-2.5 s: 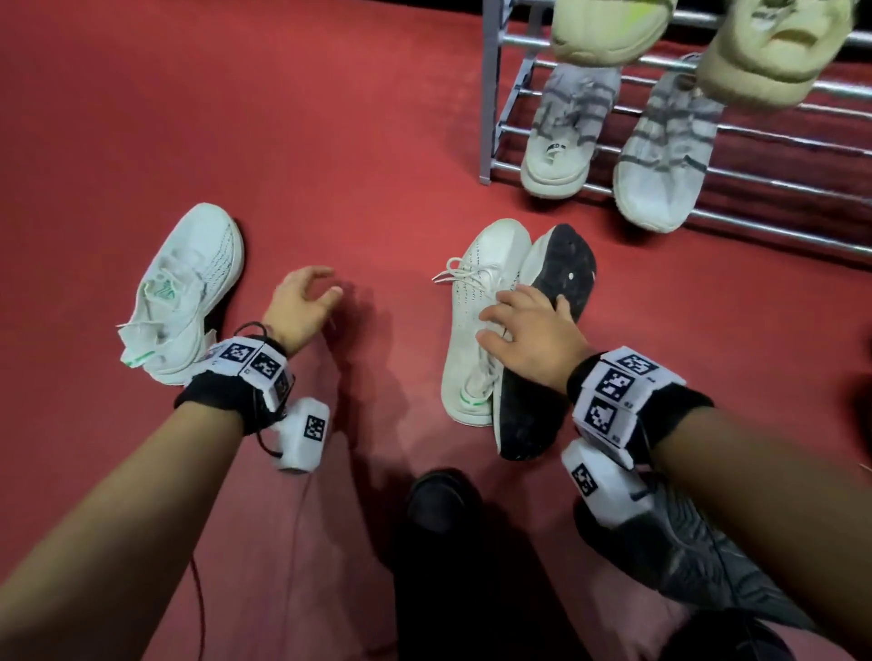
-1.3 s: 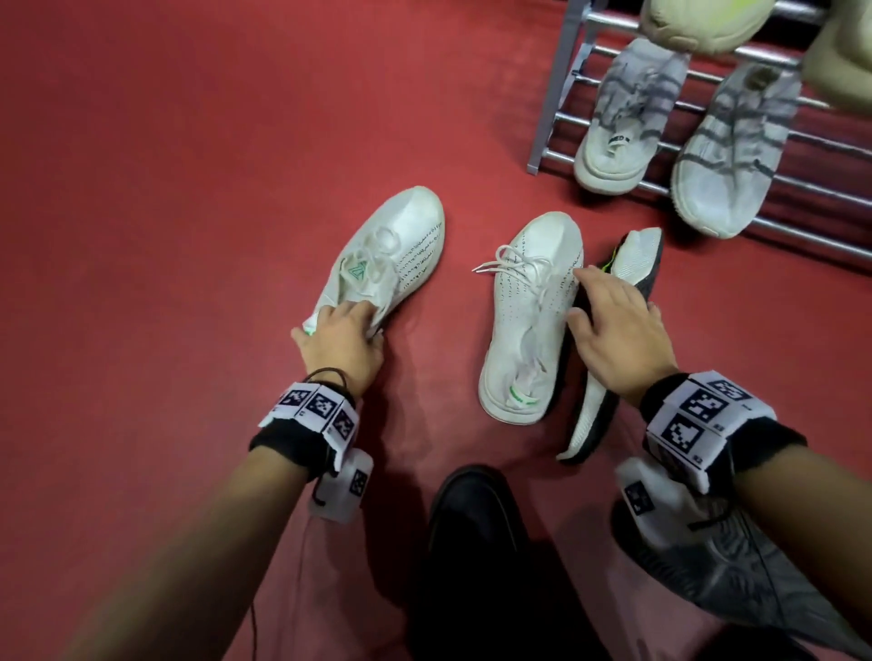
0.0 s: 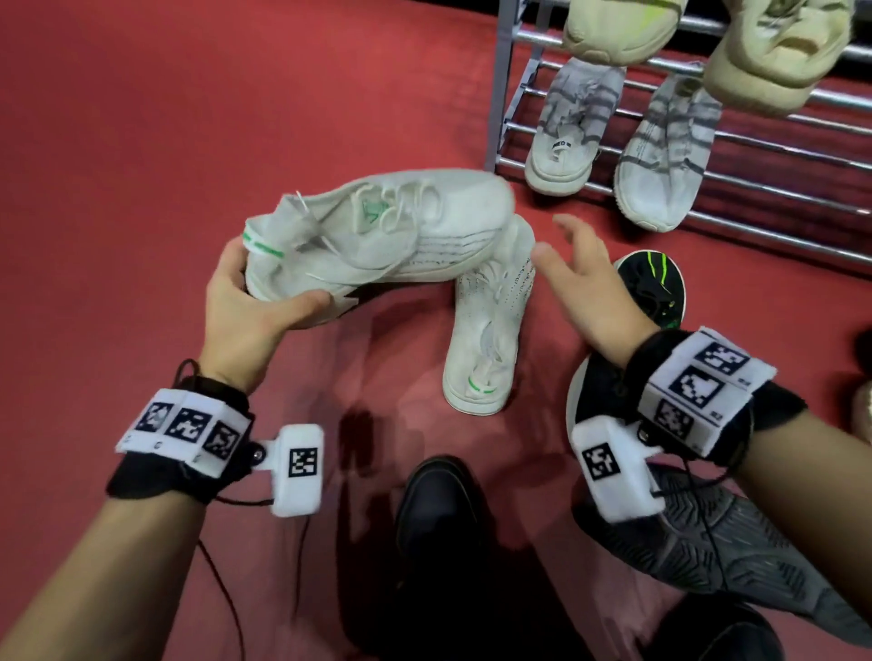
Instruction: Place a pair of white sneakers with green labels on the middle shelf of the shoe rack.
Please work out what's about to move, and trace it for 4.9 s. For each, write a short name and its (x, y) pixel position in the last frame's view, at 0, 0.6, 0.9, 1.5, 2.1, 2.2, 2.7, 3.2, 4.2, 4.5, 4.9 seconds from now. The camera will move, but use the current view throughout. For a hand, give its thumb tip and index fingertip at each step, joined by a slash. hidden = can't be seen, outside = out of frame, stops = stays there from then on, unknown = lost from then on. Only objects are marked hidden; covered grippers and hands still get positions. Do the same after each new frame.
white sneaker with green label: (381, 232) (580, 282) (636, 285) (800, 285) outside outside outside outside outside outside outside
white sneaker with green label: (488, 320) (488, 320) (488, 320) (510, 303) (662, 267) (720, 249) (844, 212) (801, 182) (816, 187) (815, 185) (823, 182)
left hand: (330, 297)/(287, 239) (487, 262)/(468, 198) (521, 239)/(504, 203) (534, 351)/(448, 314) (665, 318)/(580, 306) (722, 311)/(635, 294) (858, 259)/(752, 243) (830, 196)/(754, 196) (790, 251)/(765, 183) (774, 244)/(749, 189) (720, 271)/(731, 249)
right hand: (530, 245)/(547, 216) (691, 267)/(657, 273) (755, 290)/(711, 304) outside/(848, 334) outside outside outside outside outside outside outside

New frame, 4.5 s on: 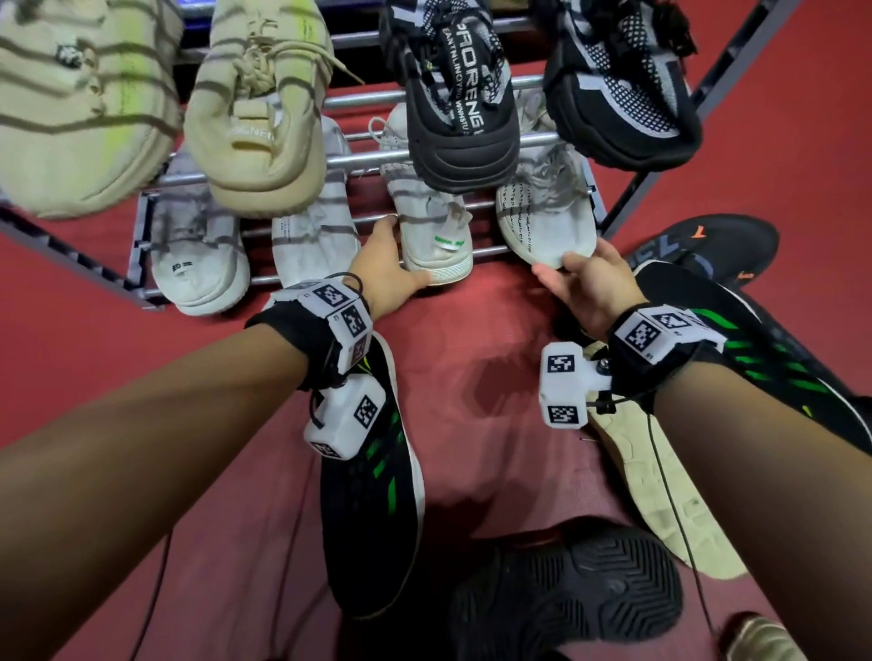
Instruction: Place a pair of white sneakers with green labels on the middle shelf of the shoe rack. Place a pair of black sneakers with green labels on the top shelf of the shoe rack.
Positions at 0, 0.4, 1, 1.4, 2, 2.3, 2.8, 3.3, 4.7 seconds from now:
black sneaker with green stripes: (373, 477) (373, 477) (370, 463) (368, 462) (369, 457) (371, 454) (377, 454) (390, 462) outside
black sneaker with green stripes: (749, 352) (749, 352) (749, 352) (729, 355) (718, 350) (713, 351) (681, 376) (702, 380) outside
black sneaker with red heel strap: (559, 593) (559, 593) (511, 609) (531, 617) stops
left hand: (438, 274)/(400, 225) (392, 334)/(400, 301) (393, 427)/(393, 361) (389, 394)/(385, 327) (409, 394)/(310, 366) (402, 372)/(314, 374) (392, 464)/(372, 378) (389, 467)/(416, 340) outside
right hand: (560, 262)/(565, 237) (565, 272)/(569, 263) (531, 583)/(521, 541) (659, 384)/(724, 332) (674, 399)/(771, 352) (678, 382)/(781, 347) (706, 421)/(750, 362) (750, 401)/(765, 326) outside

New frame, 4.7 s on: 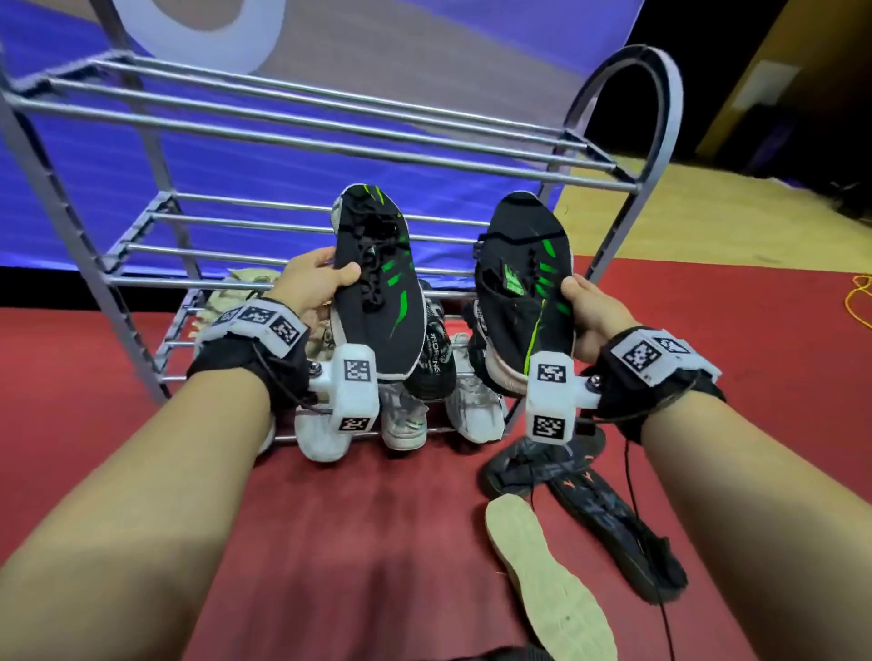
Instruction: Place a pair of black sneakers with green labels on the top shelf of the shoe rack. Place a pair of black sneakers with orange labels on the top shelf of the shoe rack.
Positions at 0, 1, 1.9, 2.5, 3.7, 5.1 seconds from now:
black sneaker with green stripes: (377, 279) (394, 260) (430, 216) (426, 242) (422, 248) (422, 248)
black sneaker with green stripes: (525, 289) (519, 288) (520, 262) (520, 259) (527, 269) (527, 269)
left hand: (359, 271)/(361, 258) (420, 296)/(353, 276) (440, 278)/(416, 239) (424, 291)/(424, 268) (501, 499)/(489, 498) (491, 494)/(483, 456)
right hand: (555, 280)/(551, 269) (530, 321)/(548, 319) (542, 290)/(535, 275) (546, 285)/(537, 273) (573, 537)/(586, 528) (588, 549)/(636, 539)

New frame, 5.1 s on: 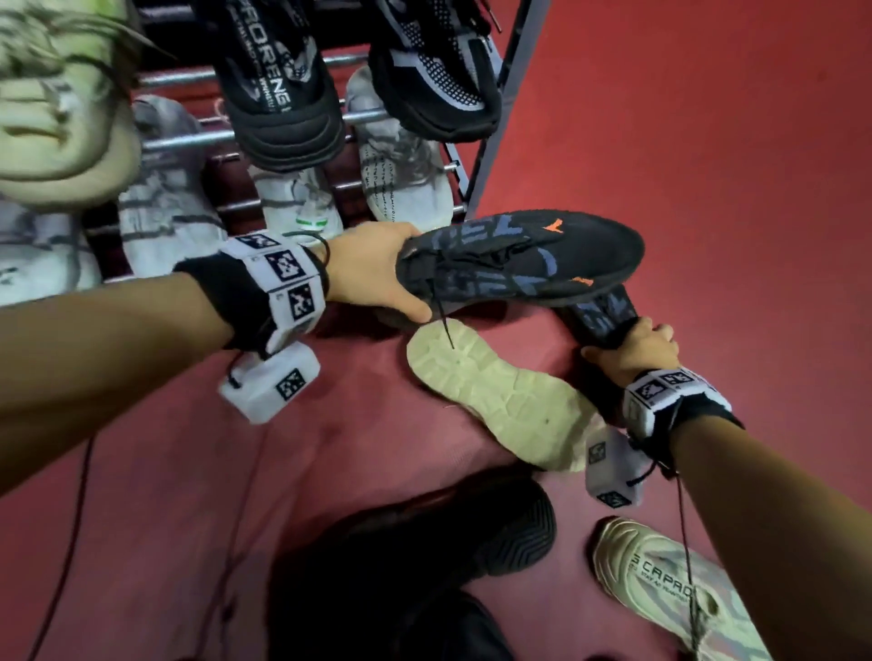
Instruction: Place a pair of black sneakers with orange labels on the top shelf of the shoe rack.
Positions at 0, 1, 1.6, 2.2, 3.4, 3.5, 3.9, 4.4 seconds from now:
black sneaker with orange labels: (518, 259) (226, 445) (231, 433) (62, 546) hidden hidden hidden hidden
black sneaker with orange labels: (606, 327) (323, 429) (352, 396) (293, 418) hidden hidden hidden hidden
left hand: (436, 315)/(424, 259) (154, 404)/(87, 377) (280, 436)/(274, 457) (96, 460)/(63, 496) unknown
right hand: (579, 351)/(642, 329) (392, 372)/(472, 363) (396, 368)/(471, 359) (320, 347)/(423, 338) unknown

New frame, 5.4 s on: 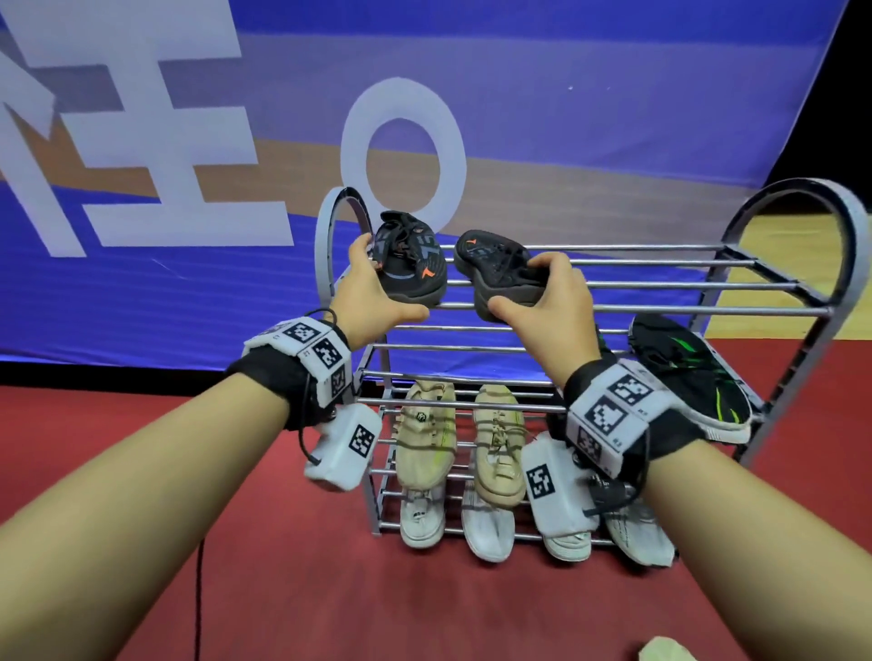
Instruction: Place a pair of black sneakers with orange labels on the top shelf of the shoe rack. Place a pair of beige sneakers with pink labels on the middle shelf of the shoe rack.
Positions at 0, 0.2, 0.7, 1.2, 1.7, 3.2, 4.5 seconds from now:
beige sneaker with pink label: (665, 650) (665, 650) (665, 650) (665, 650) (665, 650) outside outside
left hand: (426, 310)/(370, 236) (420, 318)/(370, 247) (422, 313)/(372, 251) (431, 319)/(424, 286) (522, 398)/(528, 380) outside outside
right hand: (492, 299)/(526, 263) (488, 293)/(522, 268) (483, 299)/(520, 270) (517, 331)/(540, 288) (580, 412)/(575, 402) outside outside

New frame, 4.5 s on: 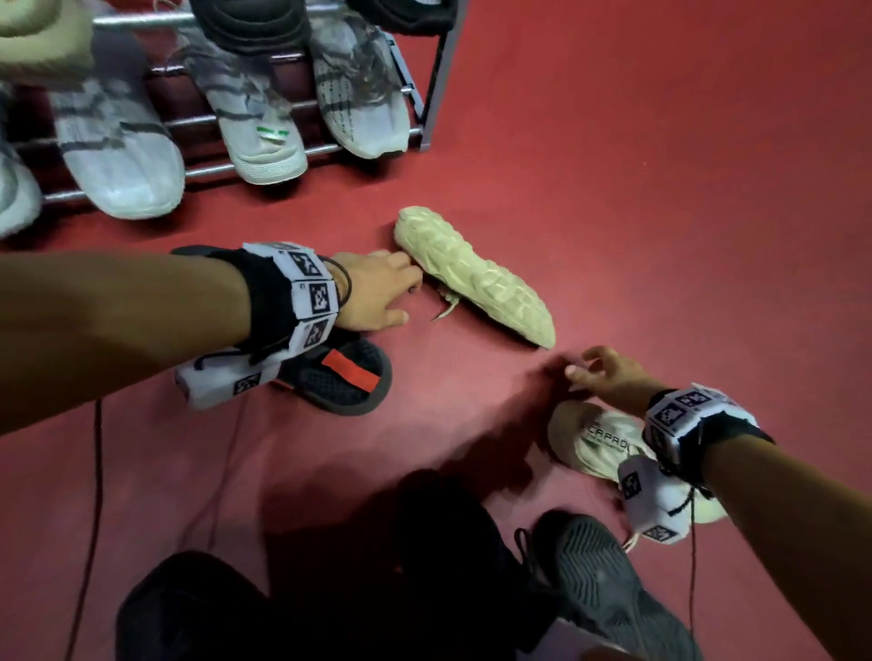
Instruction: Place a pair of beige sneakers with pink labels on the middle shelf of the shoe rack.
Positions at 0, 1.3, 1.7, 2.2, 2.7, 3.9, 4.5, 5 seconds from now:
beige sneaker with pink label: (474, 277) (438, 332) (422, 339) (418, 338) (412, 344) (348, 96) hidden hidden
beige sneaker with pink label: (620, 452) (586, 326) (551, 308) (544, 306) (521, 327) (471, 269) hidden hidden
left hand: (409, 313)/(413, 285) (380, 338)/(389, 300) (382, 321)/(383, 270) (372, 321)/(367, 266) (381, 300)/(371, 277) (230, 39)/(174, 61) unknown
right hand: (564, 371)/(578, 364) (546, 254)/(555, 244) (554, 288)/(580, 277) (524, 333)/(575, 321) (533, 312)/(549, 336) (477, 231)/(491, 237) outside unknown

